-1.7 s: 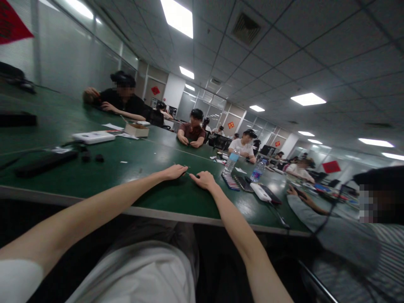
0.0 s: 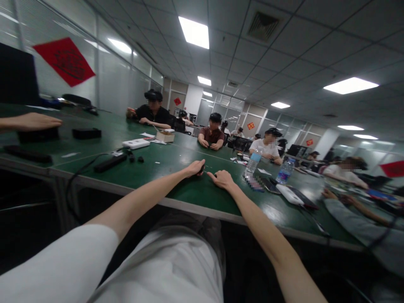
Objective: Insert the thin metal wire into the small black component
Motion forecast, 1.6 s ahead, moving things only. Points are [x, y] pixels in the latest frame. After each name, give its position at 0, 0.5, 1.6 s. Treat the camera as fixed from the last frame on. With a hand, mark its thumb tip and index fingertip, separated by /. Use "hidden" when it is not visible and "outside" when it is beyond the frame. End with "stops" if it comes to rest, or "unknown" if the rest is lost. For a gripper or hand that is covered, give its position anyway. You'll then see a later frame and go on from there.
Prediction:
thin metal wire tool with black handle: [214, 175] [211, 174] [220, 165]
right hand: [208, 174]/[216, 180] [206, 172]/[214, 178] [221, 163]/[219, 174]

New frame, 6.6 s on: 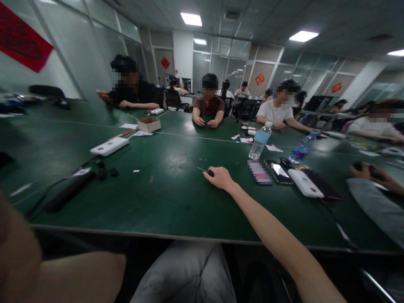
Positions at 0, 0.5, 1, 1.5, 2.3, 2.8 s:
small black component: hidden hidden [165, 190] [193, 159] [194, 160] [198, 159]
thin metal wire tool with black handle: [209, 173] [210, 173] [216, 169] [221, 167] [217, 169] [218, 165]
right hand: [204, 173]/[210, 175] [204, 173]/[210, 176] [212, 168]/[216, 172] [216, 166]/[221, 171] [212, 169]/[217, 171] [213, 163]/[219, 168]

